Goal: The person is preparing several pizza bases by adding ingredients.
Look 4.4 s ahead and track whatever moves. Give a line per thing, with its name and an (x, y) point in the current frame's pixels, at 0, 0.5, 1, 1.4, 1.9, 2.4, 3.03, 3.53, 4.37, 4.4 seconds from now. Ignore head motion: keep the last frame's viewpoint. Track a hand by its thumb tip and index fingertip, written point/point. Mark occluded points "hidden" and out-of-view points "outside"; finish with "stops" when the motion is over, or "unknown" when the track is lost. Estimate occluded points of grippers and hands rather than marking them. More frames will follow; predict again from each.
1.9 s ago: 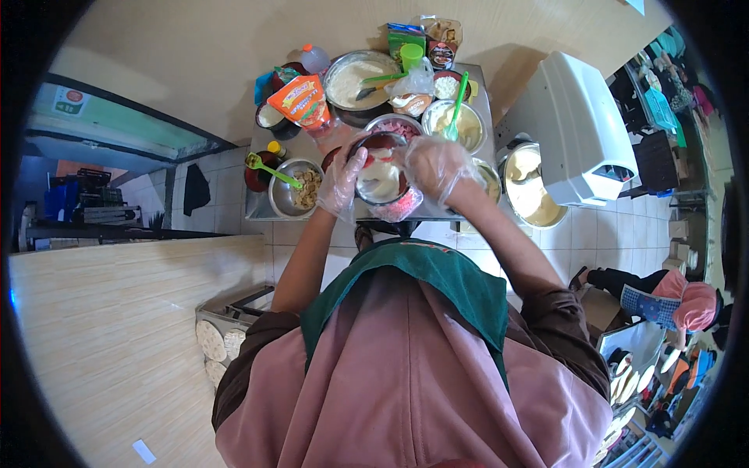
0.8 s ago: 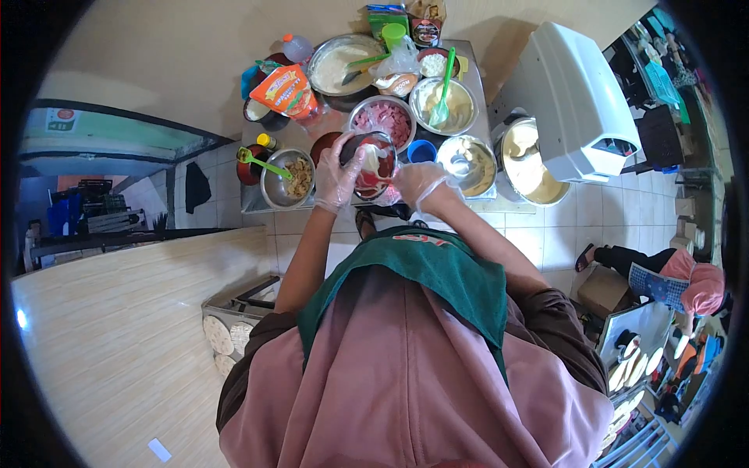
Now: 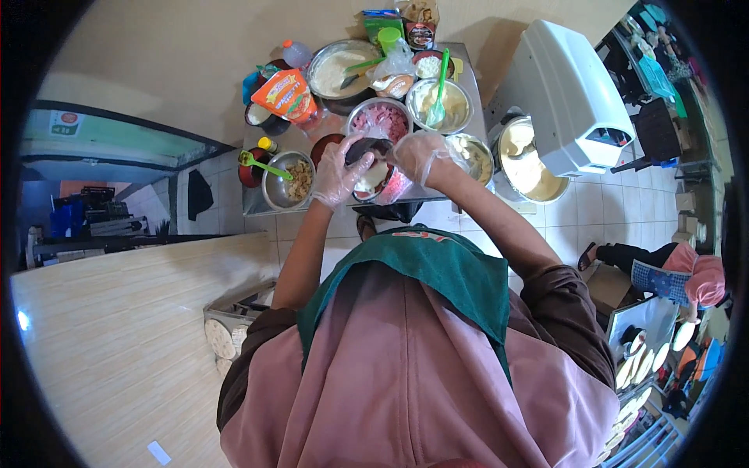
red and black bowl: (369, 168) (370, 168) (372, 174) (371, 175) (371, 173) (372, 170) (370, 177) (370, 188) (364, 184) (364, 183)
red spatula: (387, 160) (392, 167) (393, 186) (394, 197) (400, 192) (407, 193) (394, 202) (386, 191) (414, 190) (415, 189)
left hand: (371, 157)/(359, 137) (375, 158)/(357, 140) (373, 158)/(353, 151) (380, 165)/(358, 151) (381, 163)/(358, 149) (384, 158)/(361, 145) (367, 156)/(348, 152) (364, 166)/(348, 166) (367, 160)/(345, 157) (366, 160)/(344, 158)
right hand: (399, 157)/(406, 158) (406, 162)/(412, 167) (415, 203)/(408, 195) (414, 199)/(407, 193) (423, 200)/(417, 192) (431, 197)/(429, 195) (414, 206)/(406, 201) (417, 201)/(403, 186) (441, 194)/(440, 197) (444, 193)/(443, 196)

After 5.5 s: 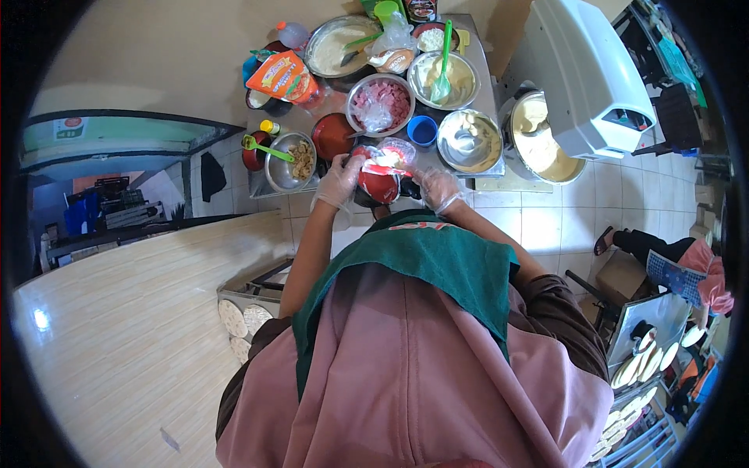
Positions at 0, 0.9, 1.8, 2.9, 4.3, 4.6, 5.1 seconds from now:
red and black bowl: (377, 179) (365, 173) (377, 175) (360, 178) (355, 161) (351, 160) (346, 148)
red spatula: (389, 171) (421, 165) (393, 155) (405, 153) (416, 164) (420, 155) (374, 144)
left hand: (361, 157)/(350, 157) (355, 153)/(340, 153) (355, 156)/(352, 154) (348, 169)/(341, 155) (344, 163)/(325, 154) (341, 164)/(321, 150) (320, 160)/(309, 131)
right hand: (421, 180)/(410, 167) (454, 182)/(445, 181) (424, 155)/(424, 148) (430, 172)/(429, 172) (437, 177)/(437, 184) (449, 165)/(455, 169) (420, 148)/(417, 139)

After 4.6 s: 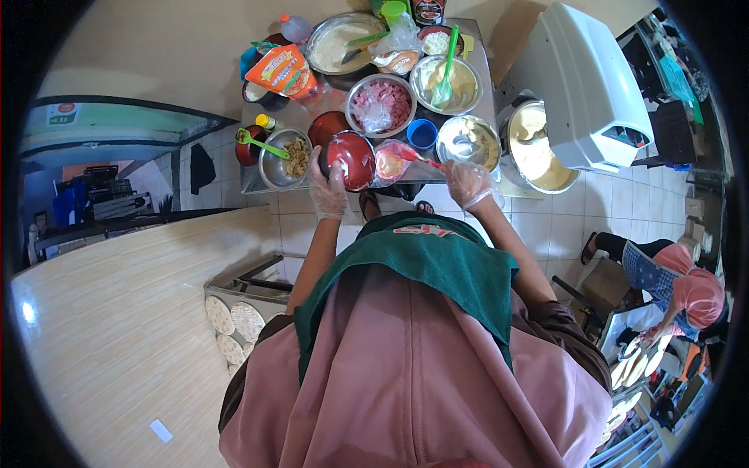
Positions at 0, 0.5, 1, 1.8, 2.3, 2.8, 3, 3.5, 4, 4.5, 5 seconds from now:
red and black bowl: (349, 160) (348, 149) (346, 133) (355, 160) (349, 156) (315, 114) (308, 105) (327, 99) (322, 92) stops
red spatula: (418, 158) (373, 145) (365, 171) (410, 172) (415, 164) (332, 112) (327, 104) (341, 88) stops
left hand: (339, 164)/(319, 149) (322, 161)/(311, 129) (342, 170)/(309, 126) (354, 163)/(329, 144) (348, 156)/(322, 141) (291, 120)/(304, 122) (289, 105)/(299, 111) (317, 102)/(311, 115) (339, 149)/(335, 153) (358, 171)/(358, 171) (371, 168)/(370, 165)
right hand: (447, 171)/(452, 174) (422, 153)/(420, 144) (394, 188)/(393, 191) (443, 185)/(429, 172) (445, 170)/(444, 170) (394, 125)/(395, 107) (407, 127)/(405, 117) (429, 155)/(429, 158) (429, 173)/(425, 178) (421, 162)/(422, 164) (400, 147)/(406, 146)

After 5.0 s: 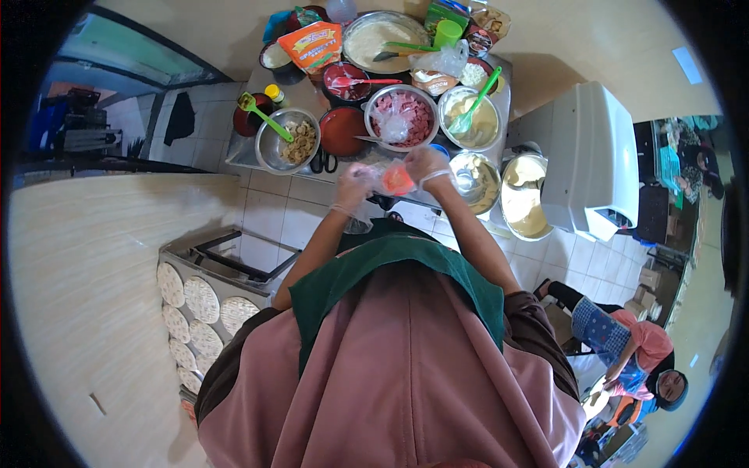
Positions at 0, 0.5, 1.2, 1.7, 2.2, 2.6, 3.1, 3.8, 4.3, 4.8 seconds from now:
clear plastic piping bag: (391, 175) (378, 173) (391, 167) (377, 159) (392, 150) (314, 168) (203, 313) (190, 337) (201, 377) (212, 397)
pink plastic cup: (398, 180) (398, 180) (398, 180) (379, 172) (390, 166) stops
left hand: (373, 176)/(371, 172) (369, 177)/(365, 169) (353, 157)/(348, 155) (359, 152)/(357, 148) (392, 178)/(377, 153) (347, 184)/(318, 163) (217, 323)/(201, 325) (231, 389)/(227, 389) (209, 382)/(205, 364) (216, 398)/(215, 392)
right hand: (407, 164)/(412, 163) (388, 167)/(392, 161) (428, 158)/(426, 159) (395, 173)/(397, 154) (407, 144)/(413, 146) (306, 192)/(308, 184) (241, 313)/(216, 301) (157, 319)/(175, 330) (174, 357)/(189, 368) (223, 400)/(209, 388)

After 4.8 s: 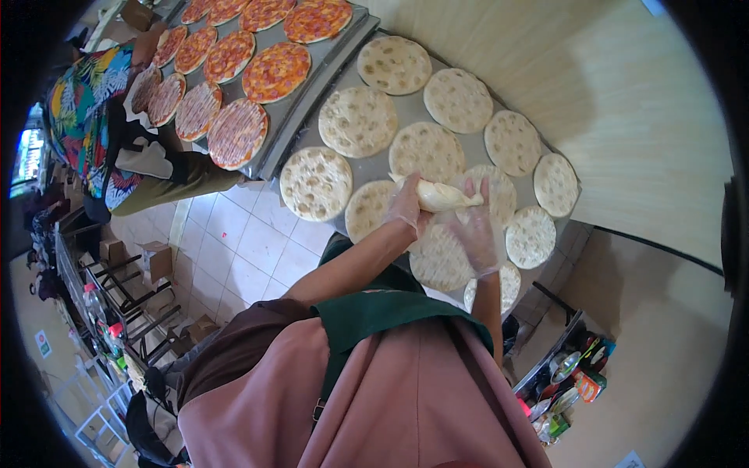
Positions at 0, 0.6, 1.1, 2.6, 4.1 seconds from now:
clear plastic piping bag: (442, 195) (352, 107) (343, 132) (378, 128) (402, 122)
left hand: (415, 169)/(427, 177) (354, 100)/(362, 103) (345, 124)/(357, 127) (371, 117)/(379, 122) (391, 113)/(404, 117)
right hand: (437, 232)/(459, 198) (350, 87)/(345, 97) (340, 106)/(348, 101) (383, 110)/(389, 103) (404, 97)/(406, 100)

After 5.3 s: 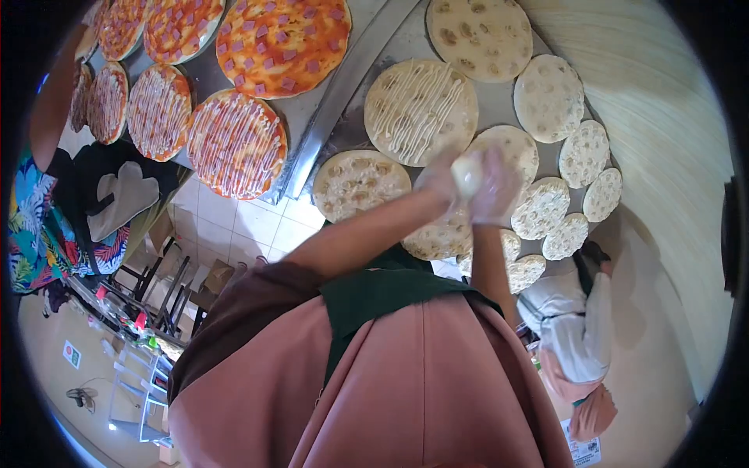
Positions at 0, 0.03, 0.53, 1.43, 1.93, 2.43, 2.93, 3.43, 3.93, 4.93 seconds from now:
clear plastic piping bag: (467, 175) (461, 187) (494, 136) (506, 142) (498, 168) (489, 191) (474, 189) (414, 156) (412, 163) (365, 230)
left hand: (456, 141)/(473, 148) (446, 158)/(462, 164) (481, 109)/(497, 120) (480, 123)/(489, 133) (476, 144)/(481, 149) (474, 164)/(481, 164) (455, 150)/(464, 161) (398, 117)/(412, 125) (403, 126)/(411, 134) (354, 194)/(370, 194)
right hand: (492, 149)/(495, 146) (478, 163)/(483, 164) (511, 121)/(523, 103) (531, 128)/(524, 130) (526, 146)/(517, 148) (519, 165)/(515, 165) (491, 173)/(500, 156) (435, 118)/(433, 121) (427, 138)/(430, 119) (367, 210)/(368, 191)

